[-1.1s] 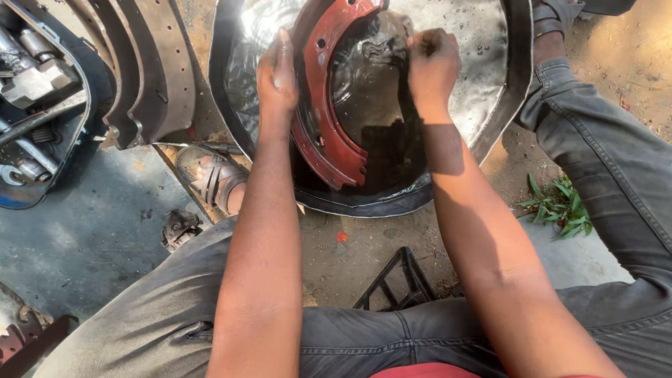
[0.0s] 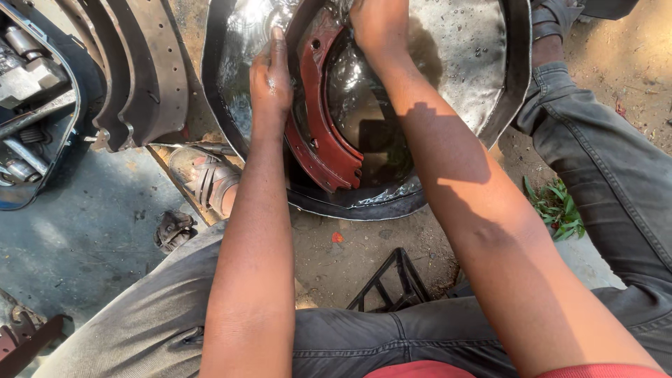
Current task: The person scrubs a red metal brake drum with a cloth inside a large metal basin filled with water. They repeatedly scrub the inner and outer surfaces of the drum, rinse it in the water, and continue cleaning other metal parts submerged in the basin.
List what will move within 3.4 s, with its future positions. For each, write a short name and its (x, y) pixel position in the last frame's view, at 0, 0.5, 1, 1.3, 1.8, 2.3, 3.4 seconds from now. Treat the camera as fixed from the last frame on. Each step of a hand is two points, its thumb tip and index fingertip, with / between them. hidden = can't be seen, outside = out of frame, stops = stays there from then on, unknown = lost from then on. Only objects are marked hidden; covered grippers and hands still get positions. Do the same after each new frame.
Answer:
red curved metal brake shoe: (312, 97) (316, 94) (318, 96) (320, 130) (314, 114) (320, 109) (310, 93)
dark wet scrubbing cloth: (341, 13) (339, 13) (335, 13) (305, 65) (295, 61) (299, 84) (313, 145)
left hand: (277, 33)/(285, 35) (280, 33)/(278, 37) (282, 40)/(282, 40) (277, 41)/(286, 38) (271, 42)/(292, 44) (263, 42)/(290, 47) (269, 39)/(287, 34)

